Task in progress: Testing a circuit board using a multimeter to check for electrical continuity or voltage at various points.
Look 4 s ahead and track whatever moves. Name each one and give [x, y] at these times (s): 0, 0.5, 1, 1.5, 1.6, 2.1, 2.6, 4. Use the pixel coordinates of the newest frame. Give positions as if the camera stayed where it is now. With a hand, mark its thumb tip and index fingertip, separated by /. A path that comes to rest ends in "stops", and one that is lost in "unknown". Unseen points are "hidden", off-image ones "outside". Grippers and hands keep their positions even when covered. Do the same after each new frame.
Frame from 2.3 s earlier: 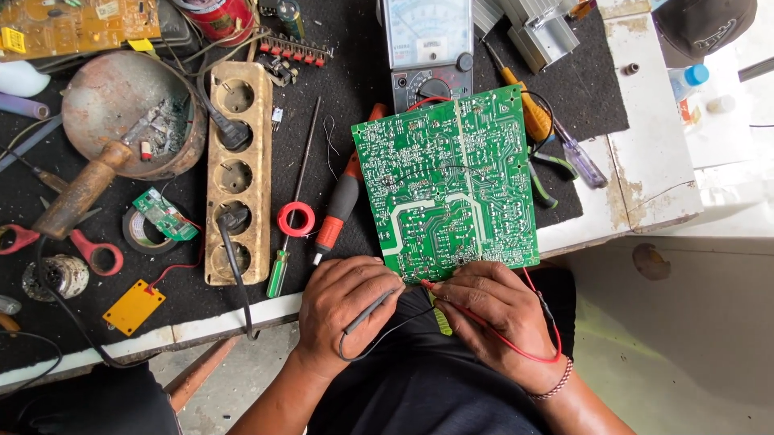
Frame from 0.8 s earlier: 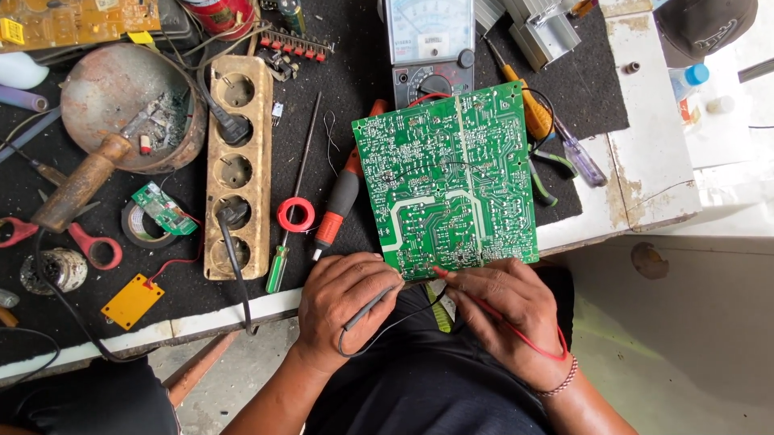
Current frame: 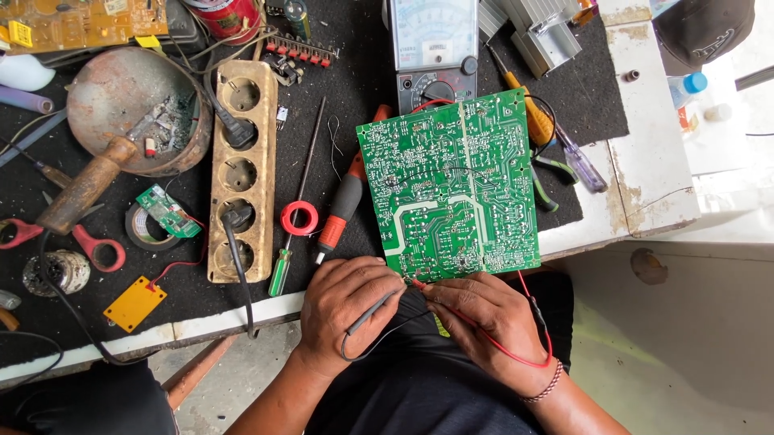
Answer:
red multimeter probe: [435, 296] [479, 285] [467, 256] [502, 243] [501, 244] [503, 248] [525, 229] [529, 241]
right hand: [429, 308]/[422, 290] [465, 290]/[462, 275] [463, 264]/[462, 251] [495, 246]/[497, 237] [494, 247]/[496, 239] [494, 251]/[495, 239] [519, 235]/[520, 222] [524, 250]/[522, 227]

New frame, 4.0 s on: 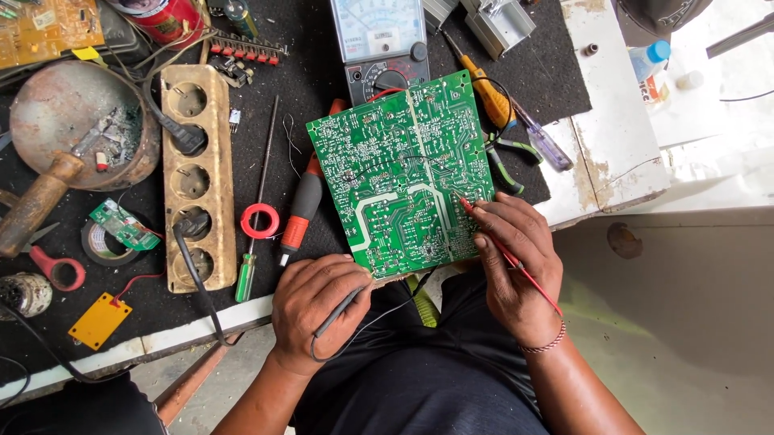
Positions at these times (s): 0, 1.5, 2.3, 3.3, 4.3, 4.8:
red multimeter probe: [484, 226] [464, 234] [462, 235] [456, 245] [460, 245] [441, 251]
right hand: [480, 236]/[476, 213] [461, 243]/[453, 226] [462, 244]/[454, 225] [457, 256]/[447, 236] [459, 258]/[452, 237] [441, 264]/[431, 245]

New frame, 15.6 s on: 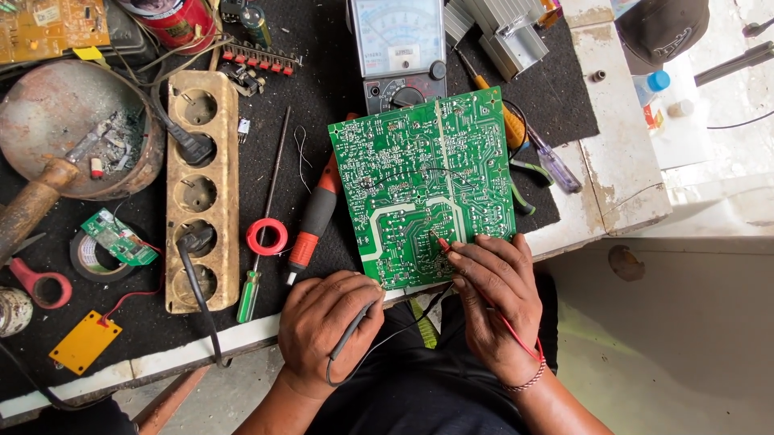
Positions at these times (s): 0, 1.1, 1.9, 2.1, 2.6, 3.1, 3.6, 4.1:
green circuit board: [424, 188] [424, 188] [424, 188] [424, 188] [424, 188] [427, 191] [418, 202] [420, 204]
red multimeter probe: [461, 263] [454, 265] [463, 260] [468, 258] [467, 263] [530, 215] [511, 248] [508, 255]
dark grey multimeter probe: [352, 330] [351, 330] [351, 330] [352, 328] [348, 327] [354, 299] [354, 308] [378, 291]
left hand: [374, 288]/[381, 295] [372, 286]/[379, 295] [372, 286]/[380, 295] [371, 286]/[380, 294] [376, 292]/[379, 293] [394, 280]/[387, 278] [398, 290]/[390, 284] [405, 270]/[405, 251]
right hand: [459, 276]/[451, 259] [453, 275]/[443, 260] [461, 274]/[451, 258] [464, 274]/[457, 258] [466, 279]/[457, 260] [528, 245]/[528, 216] [477, 273]/[491, 252] [476, 277]/[488, 253]

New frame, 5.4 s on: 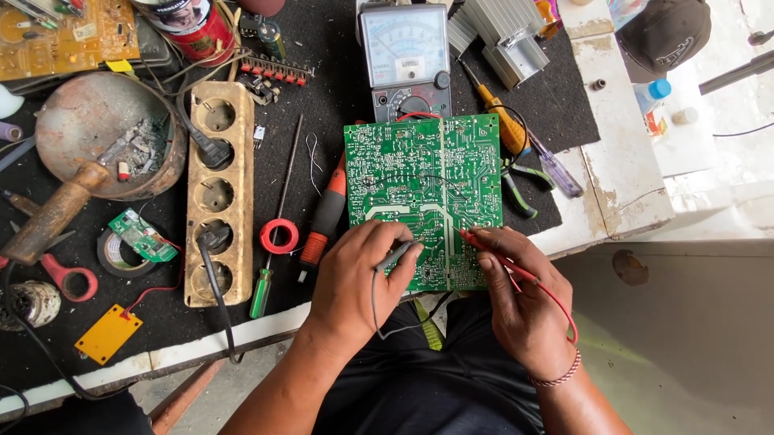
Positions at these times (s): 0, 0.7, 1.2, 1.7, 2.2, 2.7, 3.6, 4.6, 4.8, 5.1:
red multimeter probe: [486, 249] [472, 254] stops
left hand: [419, 248]/[407, 243] [416, 244]/[409, 241] [414, 242]/[408, 242] [415, 242]/[408, 245] [417, 241]/[407, 244] [419, 238]/[406, 245] [424, 241]/[423, 230] stops
right hand: [487, 258]/[477, 236] [466, 261]/[465, 247] [461, 262]/[457, 251] [461, 261]/[458, 254] [462, 263]/[457, 255] [467, 261]/[463, 252] stops

